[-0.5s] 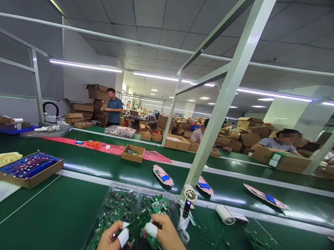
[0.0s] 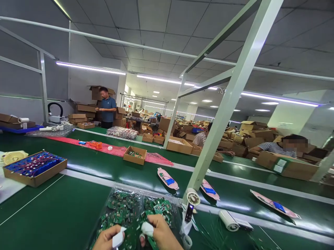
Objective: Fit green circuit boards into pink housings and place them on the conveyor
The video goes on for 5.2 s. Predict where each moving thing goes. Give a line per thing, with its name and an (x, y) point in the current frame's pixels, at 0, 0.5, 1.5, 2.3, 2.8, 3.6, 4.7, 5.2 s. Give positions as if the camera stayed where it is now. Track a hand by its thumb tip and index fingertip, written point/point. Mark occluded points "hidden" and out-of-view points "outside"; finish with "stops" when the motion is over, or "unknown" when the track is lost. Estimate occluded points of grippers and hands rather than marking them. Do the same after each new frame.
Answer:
green circuit board panel: (134, 233) (123, 215) hidden hidden hidden hidden hidden hidden
green circuit board panel: hidden hidden hidden (143, 195) (139, 211) (123, 204) hidden hidden
right hand: (137, 226)/(146, 240) (130, 206)/(134, 215) (165, 215)/(159, 212) (159, 209)/(159, 211) (145, 211)/(148, 216) (126, 193)/(125, 203) (155, 240)/(146, 231) (157, 224)/(153, 234)

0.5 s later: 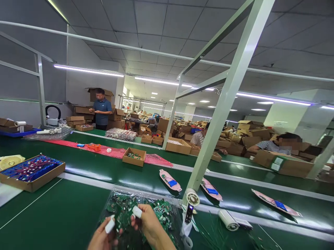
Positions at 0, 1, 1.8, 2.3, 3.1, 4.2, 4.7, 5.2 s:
green circuit board panel: hidden hidden (143, 197) (139, 215) (123, 207) hidden hidden hidden
left hand: (116, 226)/(115, 221) (152, 216)/(157, 213) (135, 198)/(132, 203) (134, 210)/(131, 217) (120, 206)/(120, 207) unknown
right hand: (130, 210)/(134, 219) (165, 217)/(159, 215) (159, 212)/(159, 214) (145, 214)/(148, 219) (125, 196)/(125, 207) (156, 244)/(147, 235) (158, 228)/(154, 238) (138, 234)/(144, 243)

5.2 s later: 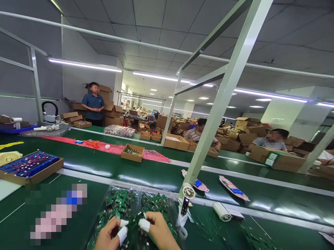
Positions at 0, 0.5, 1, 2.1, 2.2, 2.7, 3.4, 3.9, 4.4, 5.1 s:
green circuit board panel: (134, 224) (122, 208) hidden hidden hidden hidden hidden hidden hidden hidden
green circuit board panel: hidden hidden hidden (136, 220) (134, 221) (118, 216) hidden hidden hidden hidden
green circuit board panel: hidden hidden hidden hidden hidden hidden hidden (151, 206) (128, 215) hidden
left hand: (128, 228)/(127, 228) (118, 211)/(122, 212) (122, 210)/(126, 201) (132, 223)/(127, 211) (129, 218)/(127, 220) (118, 213)/(119, 214) (147, 219)/(154, 211) (143, 203)/(138, 205) (124, 217)/(121, 223) (112, 214)/(117, 203)
right hand: (135, 225)/(141, 232) (124, 205)/(128, 213) (142, 189)/(143, 194) (143, 220)/(149, 226) (140, 222)/(148, 228) (119, 206)/(124, 218) (167, 214)/(161, 212) (164, 222)/(162, 221) (131, 215)/(135, 223) (136, 192)/(138, 194)

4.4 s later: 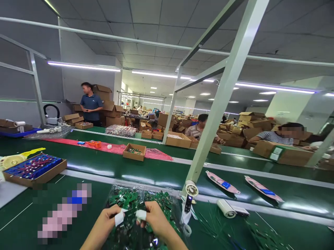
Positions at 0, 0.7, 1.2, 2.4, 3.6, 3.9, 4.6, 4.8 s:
green circuit board: hidden hidden hidden hidden (137, 201) (143, 207) (135, 206) (137, 207)
left hand: (126, 217)/(124, 222) (115, 214)/(120, 203) (142, 218)/(151, 215) (144, 204)/(150, 206) (129, 205)/(127, 206) (133, 212)/(130, 209) (125, 209)/(122, 209) (127, 212)/(122, 210)
right hand: (133, 214)/(137, 222) (138, 191)/(140, 193) (175, 215)/(169, 211) (177, 216)/(171, 203) (160, 215)/(158, 205) (156, 244)/(150, 222) (171, 232)/(168, 203) (171, 244)/(168, 197)

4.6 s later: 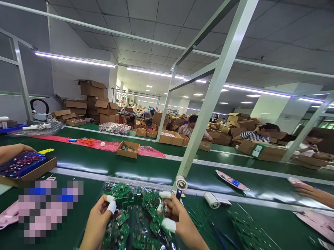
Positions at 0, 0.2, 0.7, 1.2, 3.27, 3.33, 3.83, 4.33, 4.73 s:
green circuit board: (127, 200) (129, 201) (128, 210) (125, 208) hidden hidden hidden (113, 210) (117, 213)
green circuit board: (157, 219) (158, 220) (178, 214) hidden (174, 202) (175, 203) (166, 206) (161, 201) hidden
left hand: (117, 203)/(114, 203) (119, 206)/(114, 204) (117, 218)/(114, 211) (112, 216)/(106, 209) unknown
right hand: (161, 222)/(159, 196) (159, 232)/(158, 190) (180, 202)/(164, 197) unknown

